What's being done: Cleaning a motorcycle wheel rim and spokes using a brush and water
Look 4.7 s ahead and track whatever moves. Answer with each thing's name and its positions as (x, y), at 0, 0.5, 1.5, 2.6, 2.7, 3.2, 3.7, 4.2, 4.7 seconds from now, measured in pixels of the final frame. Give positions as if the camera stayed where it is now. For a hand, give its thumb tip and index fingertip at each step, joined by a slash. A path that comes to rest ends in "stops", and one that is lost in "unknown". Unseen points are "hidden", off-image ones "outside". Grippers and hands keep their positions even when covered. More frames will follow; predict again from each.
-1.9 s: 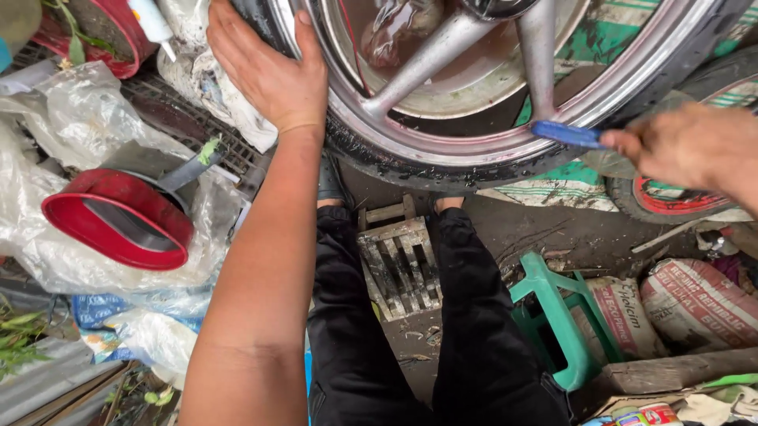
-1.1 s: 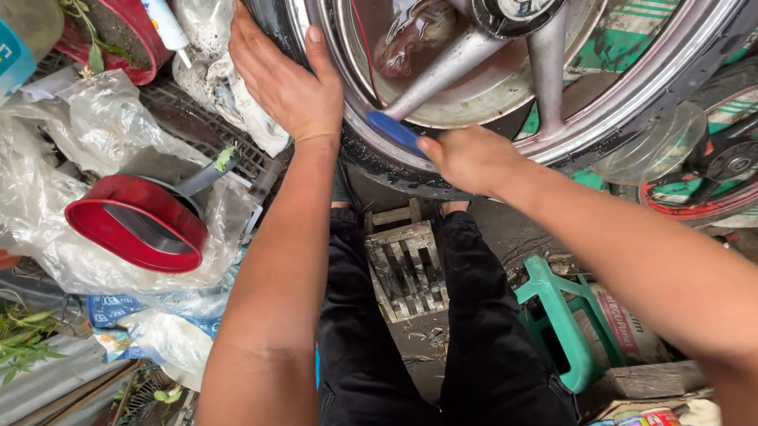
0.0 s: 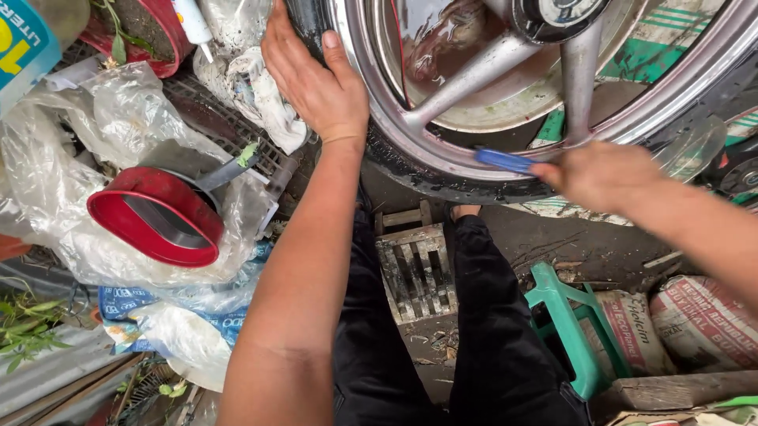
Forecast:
blue-handled wire brush: (533, 168) (493, 164) (511, 171) (527, 165) (519, 156) (481, 145) (428, 124) (403, 89) (398, 81)
silver motorcycle wheel with black tire: (561, 9) (561, 5) (555, 18) (545, 25) (552, 22) (561, 7) outside outside outside
left hand: (322, 33)/(276, 4) (316, 33)/outside (317, 7)/outside (325, 51)/(275, 26) (327, 49)/(276, 26) (333, 50)/(280, 27) stops
right hand: (514, 164)/(562, 201) (479, 161)/(517, 204) (503, 167)/(544, 199) (507, 159)/(555, 202) (502, 153)/(553, 195) (479, 138)/(528, 182) (433, 122)/(462, 166) (410, 100)/(442, 138) (407, 89)/(433, 129)

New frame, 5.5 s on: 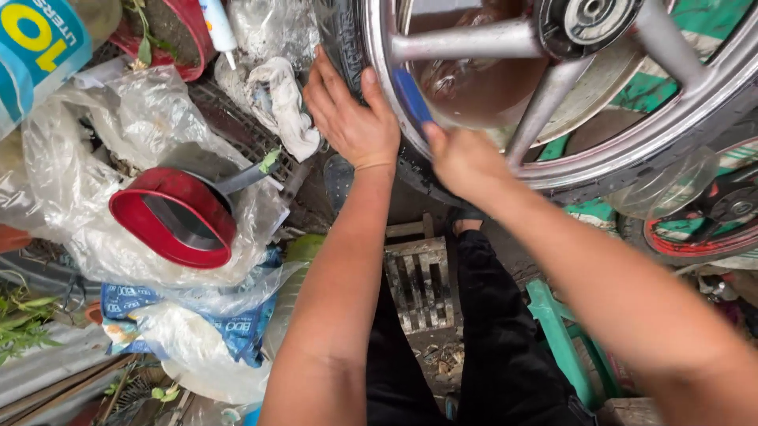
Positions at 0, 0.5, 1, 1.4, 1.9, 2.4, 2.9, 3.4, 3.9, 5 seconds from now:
blue-handled wire brush: (425, 121) (460, 172) (491, 189) (538, 192) (558, 195) (589, 190) (557, 174) (561, 171) (455, 139) (340, 49)
wet brown rag: (456, 76) (456, 76) (456, 76) (456, 76) (456, 76) (456, 76) (456, 76) (456, 76) (456, 76) (473, 89)
silver motorcycle wheel with black tire: (590, 14) (595, 9) (595, 11) (592, 31) (582, 29) (585, 25) (582, 23) (585, 26) (594, 1) outside
left hand: (366, 70)/(319, 47) (360, 82)/(325, 49) (357, 77)/(325, 45) (359, 75)/(322, 48) (357, 70)/(316, 44) (363, 68)/(315, 45) (362, 67)/(314, 44) (363, 69)/(317, 46) (442, 138)/(412, 123) (349, 50)/(339, 22)
right hand: (437, 128)/(452, 168) (460, 177)/(480, 191) (479, 182)/(502, 203) (525, 189)/(565, 211) (536, 193)/(581, 226) (574, 190)/(615, 227) (533, 172)/(584, 208) (543, 174)/(593, 202) (458, 184)/(448, 165) (463, 127)/(471, 114)

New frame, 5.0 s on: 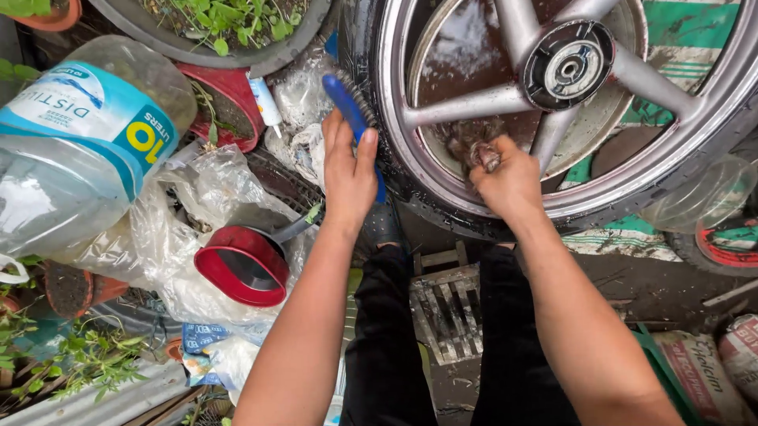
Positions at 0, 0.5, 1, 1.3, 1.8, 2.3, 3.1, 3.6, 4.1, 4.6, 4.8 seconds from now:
blue-handled wire brush: (361, 134) (361, 132) (359, 128) (364, 133) (365, 125) (364, 125) (368, 129) (365, 130) (384, 164) (417, 214) (435, 214)
wet brown rag: (477, 144) (428, 76) (433, 134) (431, 120) (452, 137) (451, 144) (491, 172) (472, 158) (484, 170) (503, 155) (485, 144)
silver motorcycle wheel with black tire: (568, 67) (565, 67) (568, 72) (566, 74) (566, 80) (562, 88) (553, 110) stops
left hand: (368, 136)/(359, 113) (366, 128)/(371, 123) (368, 124)/(374, 116) (371, 127)/(368, 108) (372, 126)/(351, 93) (372, 123)/(345, 90) (377, 126)/(360, 96) (377, 124)/(370, 101) (393, 165)/(374, 143) (428, 214)/(409, 203) (449, 212)/(432, 207)
right hand: (475, 175)/(480, 163) (439, 32)/(452, 22) (427, 192)/(414, 180) (435, 135)/(427, 105) (426, 160)/(413, 118) (440, 184)/(433, 172) (508, 220)/(490, 216) (481, 213)/(464, 202) (465, 193)/(458, 181) (516, 164)/(509, 161) (556, 165)/(543, 153)

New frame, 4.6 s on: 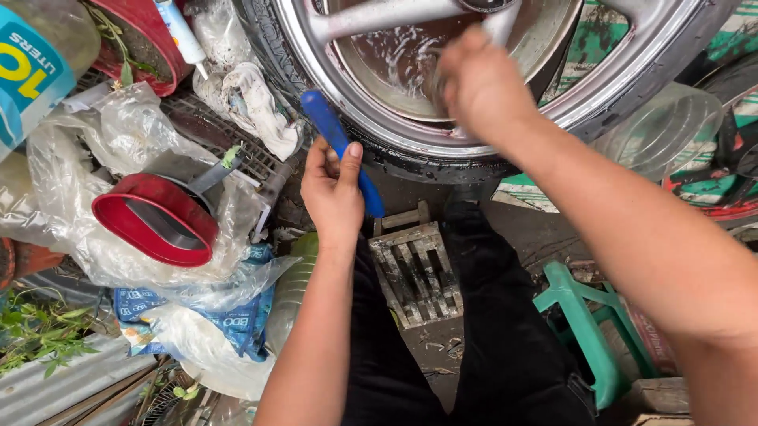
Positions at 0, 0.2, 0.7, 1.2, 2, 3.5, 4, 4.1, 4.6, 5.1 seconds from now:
blue-handled wire brush: (342, 148) (360, 146) (537, 146) (433, 138) (472, 149) (419, 139) (387, 117) (405, 135) (398, 112) (486, 139)
wet brown rag: (441, 77) (412, 59) stops
silver motorcycle wheel with black tire: (488, 2) (488, 2) (488, 2) (506, 6) (511, 3) outside outside stops
left hand: (353, 147)/(334, 137) (376, 143)/(358, 138) (373, 118)/(328, 99) (300, 32)/(269, 13) (356, 57)/(279, 25) (342, 50)/(283, 20) (347, 48)/(274, 15) (349, 47)/(273, 15) (356, 53)/(269, 20) (381, 78)/(268, 21)
right hand: (458, 90)/(450, 87) (493, 80)/(477, 64) (544, 165)/(532, 135) (439, 138)/(469, 158) (463, 145)/(500, 168) (417, 141)/(440, 148) (389, 124)/(422, 146) (408, 138)/(440, 156) (400, 112)/(426, 132) (469, 142)/(508, 153)

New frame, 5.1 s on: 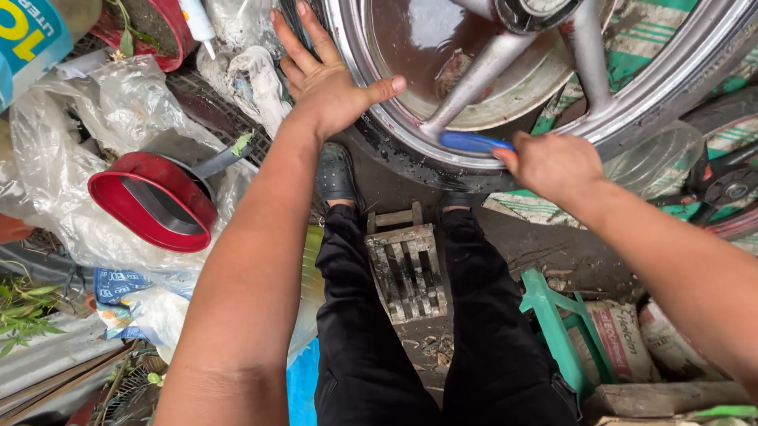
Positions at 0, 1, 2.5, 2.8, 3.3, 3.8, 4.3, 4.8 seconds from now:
blue-handled wire brush: (500, 147) (479, 114) (482, 125) (393, 148) (361, 175) (323, 116) (323, 119) (321, 109)
wet brown rag: (456, 73) (456, 73) (456, 73) (456, 73) (502, 89) (383, 45) (427, 74) hidden
silver motorcycle wheel with black tire: (539, 4) (532, 9) outside outside outside outside stops
left hand: (406, 77)/(299, 5) (399, 64)/(297, 5) (414, 87)/(339, 46) (411, 135)/(402, 125) (378, 164)/(374, 157) (335, 100)/(333, 92) (334, 103)/(329, 80) (332, 98)/(327, 72)
right hand: (484, 148)/(519, 162) (478, 125)/(515, 142) (486, 178)/(475, 154) (483, 169)/(470, 148) (475, 98)/(492, 100) (359, 30)/(346, 11) (448, 112)/(448, 112) unknown

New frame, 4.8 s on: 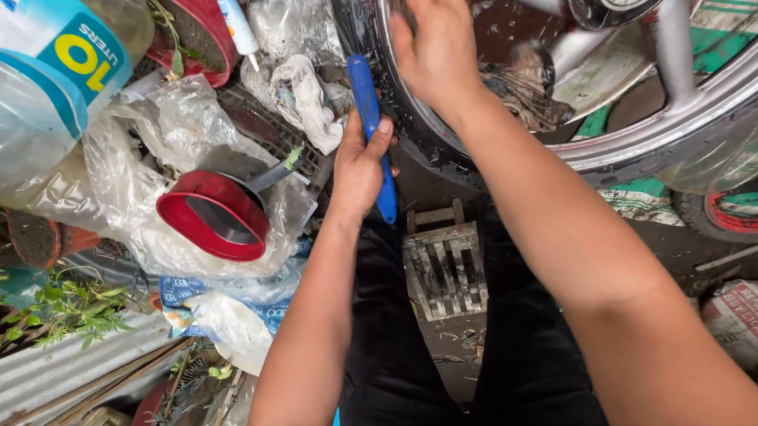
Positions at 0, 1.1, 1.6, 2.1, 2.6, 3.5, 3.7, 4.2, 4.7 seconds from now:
blue-handled wire brush: (374, 133) (376, 137) (372, 131) (370, 131) (517, 190) (525, 158) (492, 142) (505, 150) (527, 174)
wet brown rag: hidden (571, 122) (564, 119) (556, 116) (597, 80) stops
silver motorcycle wheel with black tire: (614, 4) (603, 19) (586, 24) (587, 38) (597, 29) (599, 17) (600, 8) outside outside
left hand: (386, 122)/(378, 95) (386, 123)/(363, 100) (406, 129)/(352, 96) (406, 128)/(355, 99) (530, 191)/(513, 177) (439, 109)/(343, 37) (448, 101)/(344, 35) (446, 75)/(347, 33) (439, 66)/(343, 32)

